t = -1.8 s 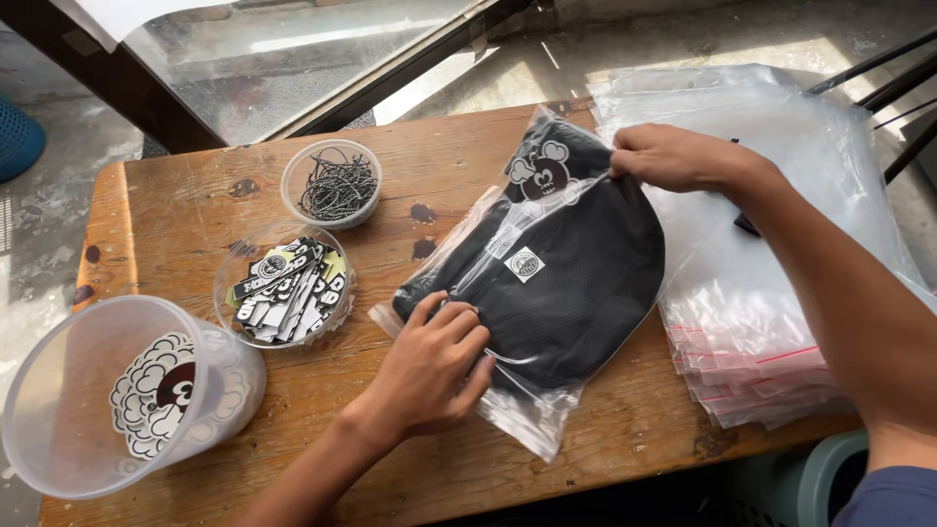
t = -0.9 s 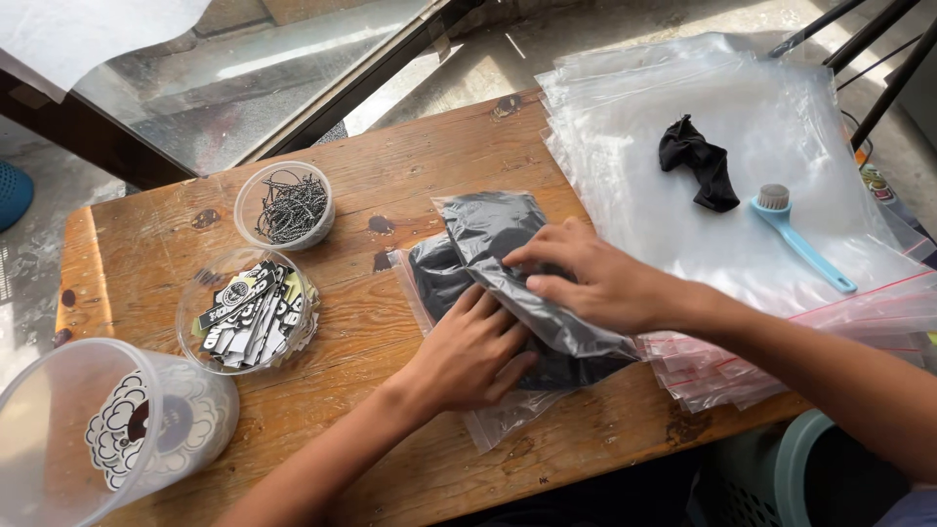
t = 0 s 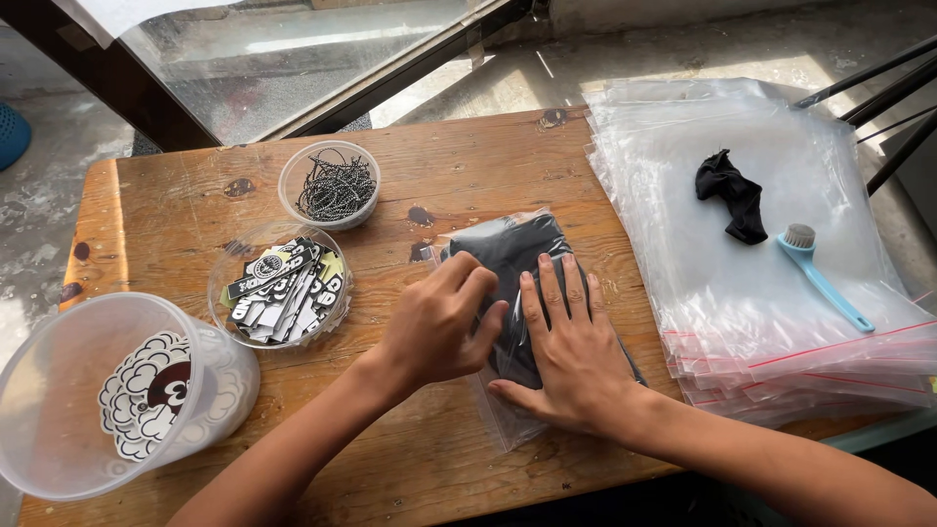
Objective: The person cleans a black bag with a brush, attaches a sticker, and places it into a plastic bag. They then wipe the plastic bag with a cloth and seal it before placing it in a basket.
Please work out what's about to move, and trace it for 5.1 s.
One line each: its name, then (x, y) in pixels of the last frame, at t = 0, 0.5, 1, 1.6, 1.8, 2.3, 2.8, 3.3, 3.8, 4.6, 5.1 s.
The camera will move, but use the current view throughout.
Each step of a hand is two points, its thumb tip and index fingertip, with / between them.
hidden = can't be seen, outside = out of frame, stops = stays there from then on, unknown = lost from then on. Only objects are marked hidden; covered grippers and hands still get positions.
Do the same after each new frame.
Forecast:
left hand: (499, 307)/(490, 294) (519, 311)/(537, 254) (515, 313)/(534, 253) (521, 298)/(553, 242) (520, 296)/(549, 238) (522, 294)/(550, 240) (481, 356)/(486, 329) (486, 379)/(493, 338) (485, 382)/(496, 341) (483, 386)/(500, 343) (482, 389)/(499, 345)
right hand: (488, 391)/(524, 278) (505, 373)/(544, 281) (508, 373)/(535, 288) (510, 371)/(534, 290) (508, 376)/(531, 295) (512, 397)/(501, 327) (513, 400)/(500, 327) (424, 245)/(436, 249) (430, 249)/(448, 253) (431, 265)/(450, 263) (429, 261)/(443, 259)

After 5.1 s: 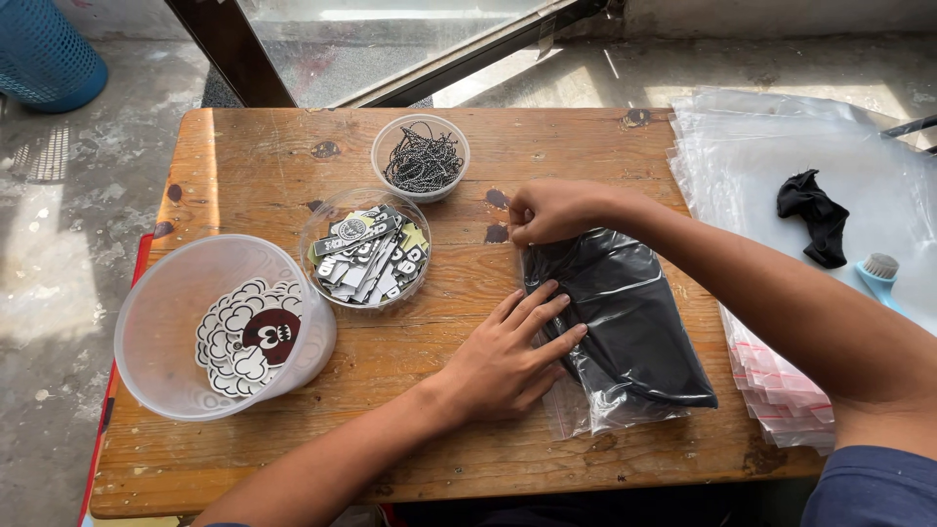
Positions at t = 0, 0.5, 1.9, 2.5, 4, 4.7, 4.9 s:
black bag in clear zip plastic bag with sticker: (615, 325) (619, 333) outside outside hidden hidden hidden
left hand: (560, 371)/(584, 330) (553, 351)/(580, 309) outside outside outside outside outside
right hand: (512, 241)/(523, 241) (508, 228)/(527, 194) (483, 393)/(476, 406) outside outside outside outside

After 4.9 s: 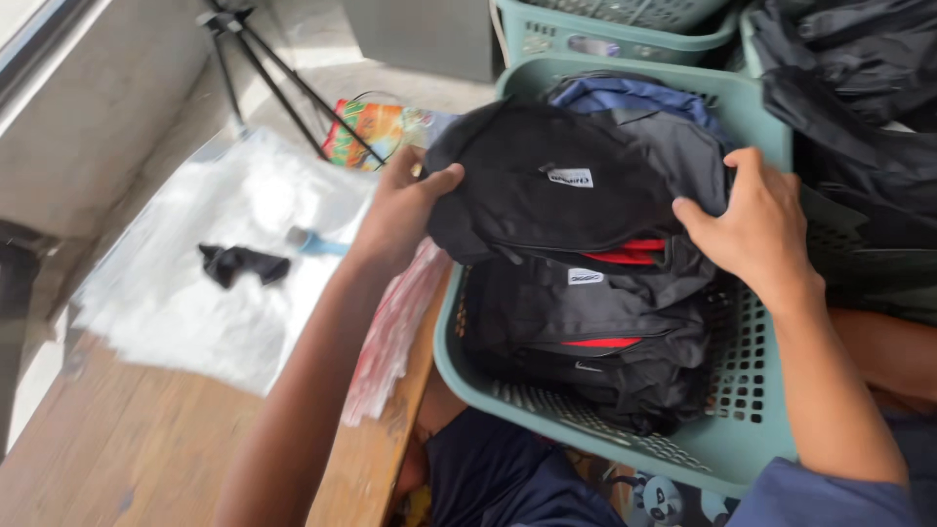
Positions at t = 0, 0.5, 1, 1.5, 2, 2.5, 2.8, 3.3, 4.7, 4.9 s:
black waist bag with white label and red lining: (564, 183) (256, 323) outside outside outside stops
light blue cleaning brush: (322, 244) (322, 244) (322, 244) (322, 244) (306, 246) outside outside outside (81, 484) (109, 515)
left hand: (458, 167)/(447, 166) (70, 393)/(64, 372) outside outside outside outside outside outside outside outside
right hand: (686, 206)/(734, 164) (360, 295)/(362, 234) (208, 523)/(185, 474) (234, 481)/(217, 471) (314, 254)/(326, 240) outside outside outside (82, 497)/(79, 481) outside/(107, 510)

